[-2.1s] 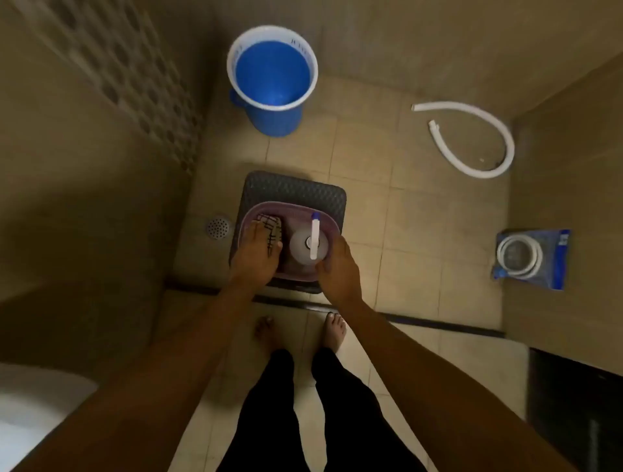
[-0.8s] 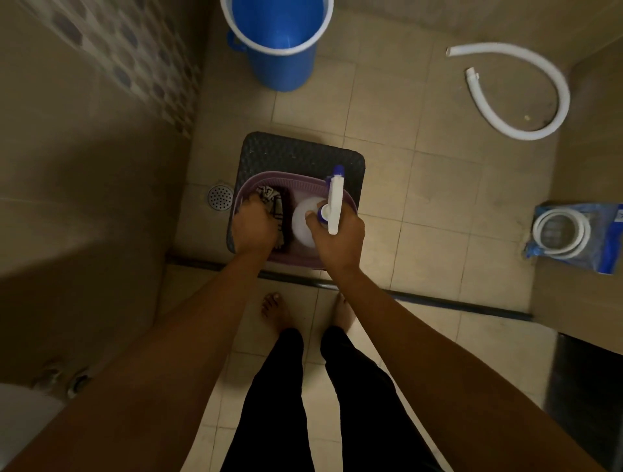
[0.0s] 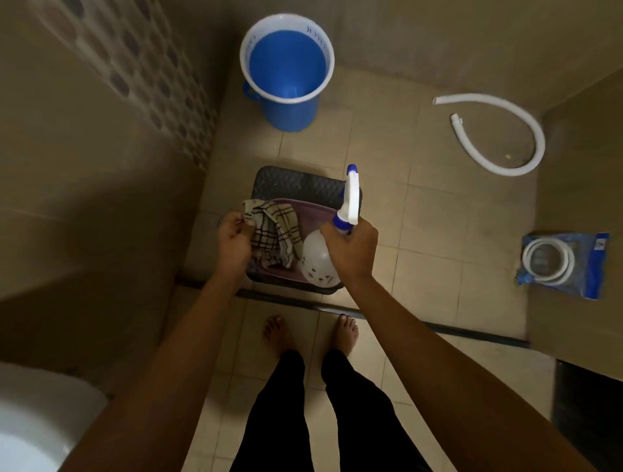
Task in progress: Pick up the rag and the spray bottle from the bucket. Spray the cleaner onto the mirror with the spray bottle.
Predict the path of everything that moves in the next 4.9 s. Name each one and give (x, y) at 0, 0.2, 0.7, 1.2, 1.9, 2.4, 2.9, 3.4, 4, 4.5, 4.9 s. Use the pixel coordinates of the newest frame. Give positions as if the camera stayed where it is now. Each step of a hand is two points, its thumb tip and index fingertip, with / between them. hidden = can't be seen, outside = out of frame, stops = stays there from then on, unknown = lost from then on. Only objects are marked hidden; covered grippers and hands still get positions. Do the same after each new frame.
beige checkered rag: (274, 232) (275, 226) (263, 232) (232, 229) hidden hidden hidden hidden hidden hidden hidden
white spray bottle with blue nozzle: (329, 243) (324, 243) (311, 257) (316, 265) outside hidden hidden hidden hidden hidden hidden
left hand: (250, 221)/(253, 222) (250, 219)/(258, 215) (285, 235)/(288, 199) (248, 256)/(271, 207) unknown
right hand: (323, 224)/(332, 224) (317, 221)/(327, 221) (276, 221)/(301, 231) (271, 226)/(289, 232) unknown

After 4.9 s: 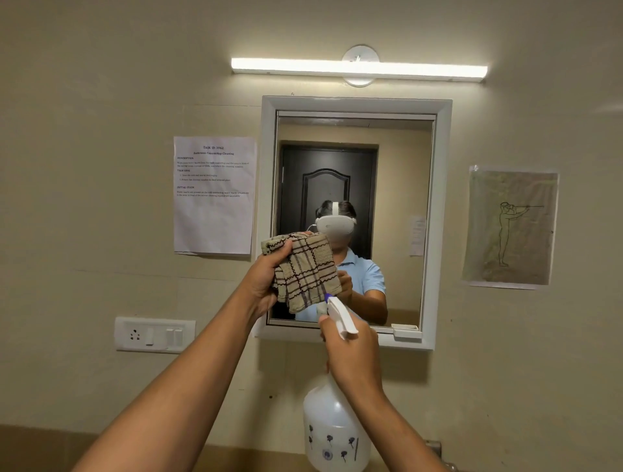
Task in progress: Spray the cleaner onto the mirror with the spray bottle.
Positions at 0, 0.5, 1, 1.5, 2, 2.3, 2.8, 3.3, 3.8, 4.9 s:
beige checkered rag: (304, 270) (300, 275) (272, 258) (270, 245) (261, 254) (243, 261) (249, 270) (281, 274) (256, 286) (266, 312)
white spray bottle with blue nozzle: (337, 404) (340, 404) (399, 293) (424, 228) (343, 251) (309, 258) (341, 292) (412, 313) (348, 334) (406, 396)
left hand: (293, 245)/(306, 244) (290, 249)/(304, 247) (255, 235)/(267, 233) (252, 219)/(264, 217) (242, 228)/(253, 228) (228, 237)/(239, 234) (234, 245)/(245, 244) (267, 251)/(280, 248) (240, 264)/(251, 262) (251, 288)/(262, 287)
right hand: (324, 315)/(324, 333) (326, 314)/(324, 329) (407, 208)/(395, 229) (445, 145)/(432, 167) (348, 163)/(337, 185) (309, 168)/(302, 193) (343, 211)/(333, 229) (429, 233)/(415, 253) (351, 252)/(344, 266) (412, 312)/(405, 334)

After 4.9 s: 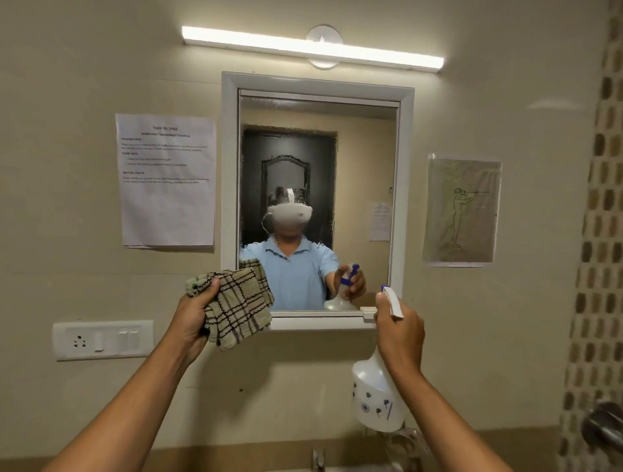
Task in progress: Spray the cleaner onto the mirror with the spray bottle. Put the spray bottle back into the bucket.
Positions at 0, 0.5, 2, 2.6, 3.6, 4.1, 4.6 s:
beige checkered rag: (236, 305) (218, 320) (470, 452) outside outside outside outside
white spray bottle with blue nozzle: (380, 375) (309, 427) outside outside outside outside outside
left hand: (219, 281)/(230, 279) (203, 294)/(213, 292) (453, 418)/(464, 423) outside outside outside outside
right hand: (383, 294)/(377, 316) (307, 329)/(306, 357) (594, 469)/outside outside outside outside outside

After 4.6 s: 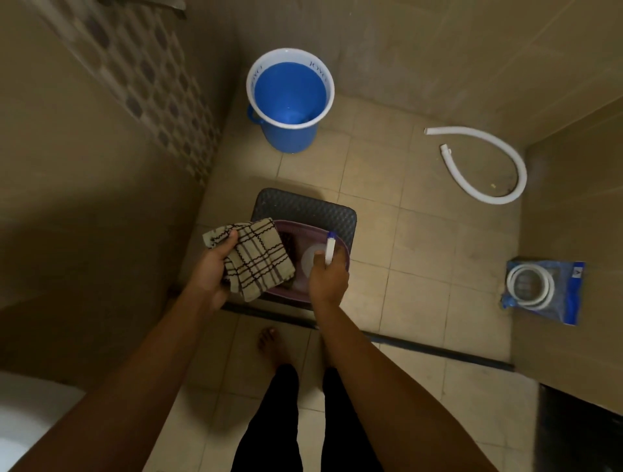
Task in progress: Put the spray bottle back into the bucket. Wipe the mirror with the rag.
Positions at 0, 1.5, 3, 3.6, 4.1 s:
beige checkered rag: (255, 257) outside hidden hidden hidden
white spray bottle with blue nozzle: (317, 257) (345, 431) hidden hidden hidden
right hand: (321, 249)/(333, 244) outside unknown

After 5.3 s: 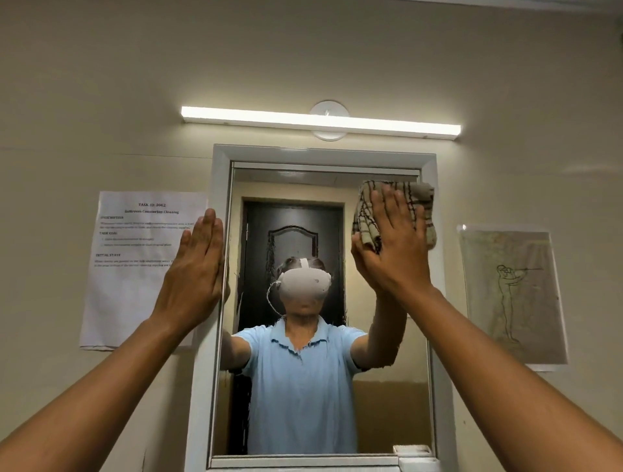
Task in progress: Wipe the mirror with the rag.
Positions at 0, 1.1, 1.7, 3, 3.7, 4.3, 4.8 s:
beige checkered rag: (395, 214) (259, 213) (309, 260) (308, 283) (260, 323) (382, 299) (392, 352)
left hand: (218, 265)/(216, 219) (215, 283)/(213, 239) (209, 298)/(210, 249) (204, 317)/(210, 271) (206, 336)/(207, 291) (199, 341)/(205, 292) (206, 350)/(206, 307)
right hand: (358, 233)/(379, 190) (216, 240)/(235, 195) (284, 301)/(285, 251) (267, 302)/(291, 260) (225, 360)/(233, 307) (349, 322)/(363, 277) (340, 363)/(385, 327)

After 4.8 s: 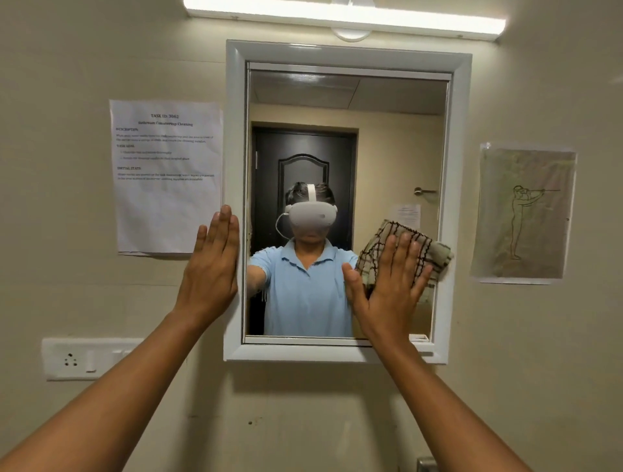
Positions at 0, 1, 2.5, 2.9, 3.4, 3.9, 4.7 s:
beige checkered rag: (403, 258) (277, 264) (282, 251) (268, 301) (361, 306) (419, 303) (279, 331)
left hand: (235, 251)/(232, 215) (228, 279)/(229, 238) (225, 297)/(229, 256) (226, 319)/(224, 273) (233, 321)/(233, 278) (232, 324)/(234, 279) (229, 328)/(233, 287)
right hand: (355, 267)/(398, 237) (249, 294)/(254, 249) (239, 272)/(266, 232) (231, 328)/(250, 283) (326, 326)/(348, 284) (370, 290)/(424, 283) (276, 362)/(251, 333)

